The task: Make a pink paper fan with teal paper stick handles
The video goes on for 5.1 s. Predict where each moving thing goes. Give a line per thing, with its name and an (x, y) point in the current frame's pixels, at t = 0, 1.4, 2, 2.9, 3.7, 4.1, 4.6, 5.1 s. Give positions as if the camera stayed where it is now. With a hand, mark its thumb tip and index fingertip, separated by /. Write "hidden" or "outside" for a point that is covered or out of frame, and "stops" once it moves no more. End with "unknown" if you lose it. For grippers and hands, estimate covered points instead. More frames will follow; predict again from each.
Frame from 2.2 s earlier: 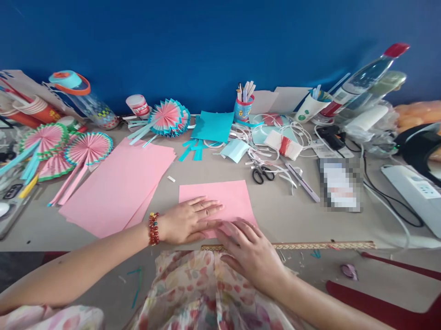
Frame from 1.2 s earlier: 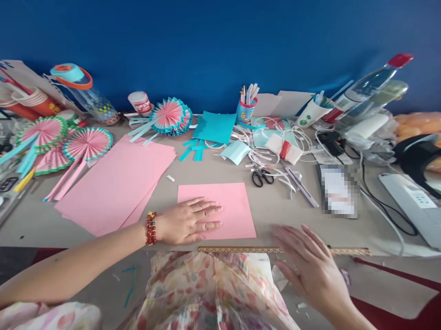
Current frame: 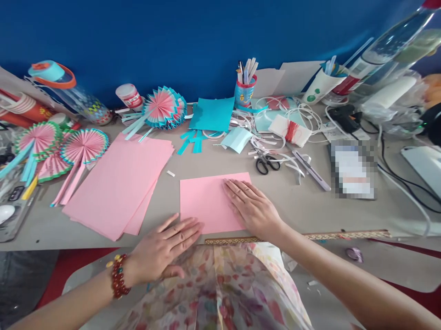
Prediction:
pink paper sheet: (216, 204) (218, 203) (219, 212) (217, 185) (207, 172) (220, 190) (217, 194) (207, 195)
left hand: (188, 282)/(203, 234) (193, 268)/(201, 227) (181, 238)/(196, 234) (188, 190)/(201, 192) (133, 183)/(154, 169) (175, 220)/(190, 213) (217, 203)/(212, 172) (211, 183)/(208, 158)
right hand: (234, 202)/(223, 186) (259, 242)/(249, 221) (249, 234)/(242, 221) (245, 191)/(239, 190) (284, 167)/(270, 162) (278, 202)/(266, 192) (313, 163)/(309, 158) (319, 175)/(309, 173)

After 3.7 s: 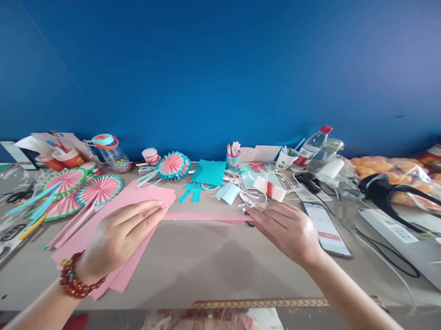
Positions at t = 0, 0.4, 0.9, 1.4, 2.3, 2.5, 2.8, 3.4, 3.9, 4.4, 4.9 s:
pink paper sheet: (205, 217) (213, 237) (210, 242) (202, 242) (204, 243) (204, 244) (204, 244) (202, 234) (200, 238) stops
lilac craft knife: (293, 225) (293, 225) (288, 217) (288, 226) (257, 227) (251, 227) (248, 233) (253, 247) (257, 258) (256, 261) (255, 263)
left hand: (150, 224)/(168, 213) (170, 268)/(185, 262) (210, 254)/(207, 220) (206, 231)/(205, 207) (206, 228)/(211, 219) (198, 223)/(206, 225) (198, 222)/(207, 223) (218, 261)/(232, 242) (218, 264)/(229, 245) stops
right hand: (256, 218)/(247, 213) (264, 253)/(253, 242) (290, 218)/(287, 213) (293, 229)/(287, 227) (259, 227)/(252, 221) (256, 228)/(249, 223) (254, 235)/(245, 230) (262, 248)/(252, 244) (268, 259)/(255, 255) (267, 261)/(253, 257) (267, 265)/(252, 260)

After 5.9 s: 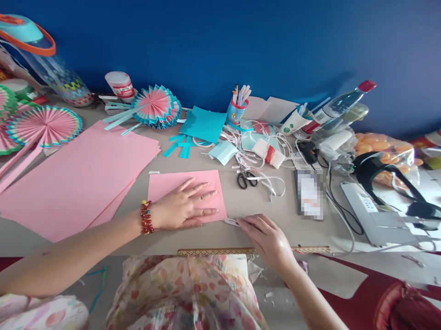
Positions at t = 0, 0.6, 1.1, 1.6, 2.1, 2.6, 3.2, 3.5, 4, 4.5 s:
lilac craft knife: (237, 224) (233, 225) (228, 226) (224, 228) (221, 227) (219, 229) (210, 228) (207, 229) (203, 233) (197, 231)
left hand: (203, 223)/(219, 213) (202, 224)/(218, 212) (202, 222)/(218, 212) (202, 223)/(218, 212) (203, 220)/(219, 208) (203, 217)/(219, 205) (203, 218)/(219, 205) (204, 219)/(219, 204) (204, 219)/(218, 204) (197, 202)/(213, 185)
right hand: (252, 229)/(236, 222) (247, 229)/(233, 223) (243, 231)/(229, 224) (236, 232)/(225, 226) (235, 232)/(223, 226) (231, 233)/(219, 226) (224, 234)/(212, 227) (221, 235)/(210, 228) (214, 236)/(204, 230) (210, 238)/(199, 228)

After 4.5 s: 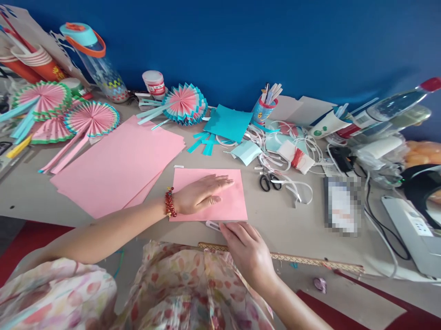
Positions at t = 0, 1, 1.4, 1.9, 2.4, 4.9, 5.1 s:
pink paper sheet: (208, 194) (208, 195) (208, 195) (207, 195) (208, 195) (199, 187) (209, 165)
lilac craft knife: (218, 227) (204, 227) (201, 228) (194, 227) (192, 229) (400, 219) (400, 219)
right hand: (231, 235)/(220, 224) (220, 237)/(208, 225) (216, 235)/(204, 227) (209, 236)/(198, 226) (206, 235)/(196, 227) (279, 159)/(271, 155) (280, 155)/(267, 153)

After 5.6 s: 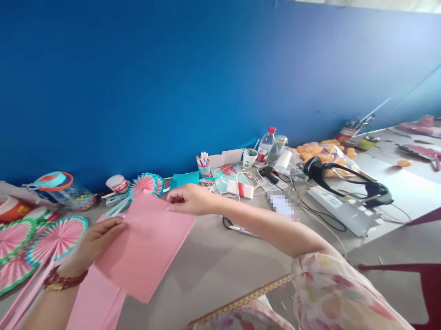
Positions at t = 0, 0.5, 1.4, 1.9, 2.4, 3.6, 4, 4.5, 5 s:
pink paper sheet: (146, 246) (182, 247) (189, 252) (192, 270) (193, 263) stops
teal paper strip: (162, 217) (162, 217) (165, 211) (167, 207) (164, 229) (194, 252) (186, 249) (187, 247) (189, 226)
right hand: (169, 209)/(170, 208) (196, 211)/(207, 214) (201, 229)/(199, 230) (206, 269)/(194, 257) (192, 243)/(188, 217) (211, 250)/(204, 253) (203, 244)/(198, 246) (202, 237)/(199, 240) (209, 221)/(205, 222)

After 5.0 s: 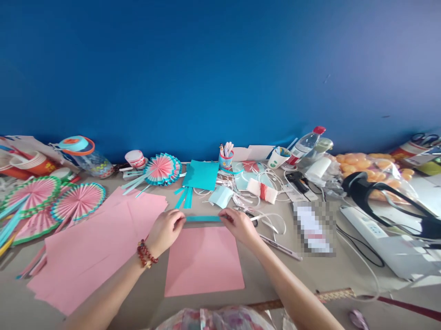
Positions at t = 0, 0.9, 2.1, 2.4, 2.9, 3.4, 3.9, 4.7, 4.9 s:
light blue folded paper: (221, 196) (221, 196) (219, 195) (245, 180) (240, 173) stops
teal paper sheet: (201, 175) (201, 175) (201, 175) (201, 175) (200, 175) (201, 158) (191, 178) (186, 167) (185, 166)
left hand: (183, 220)/(185, 224) (183, 228)/(193, 223) stops
right hand: (224, 219)/(219, 219) (225, 225)/(219, 225) (222, 203)/(217, 196) (252, 178)/(245, 173) (215, 188)/(207, 182) (219, 156)/(215, 151) (207, 181)/(202, 175) (204, 184)/(197, 173) (205, 195)/(204, 194)

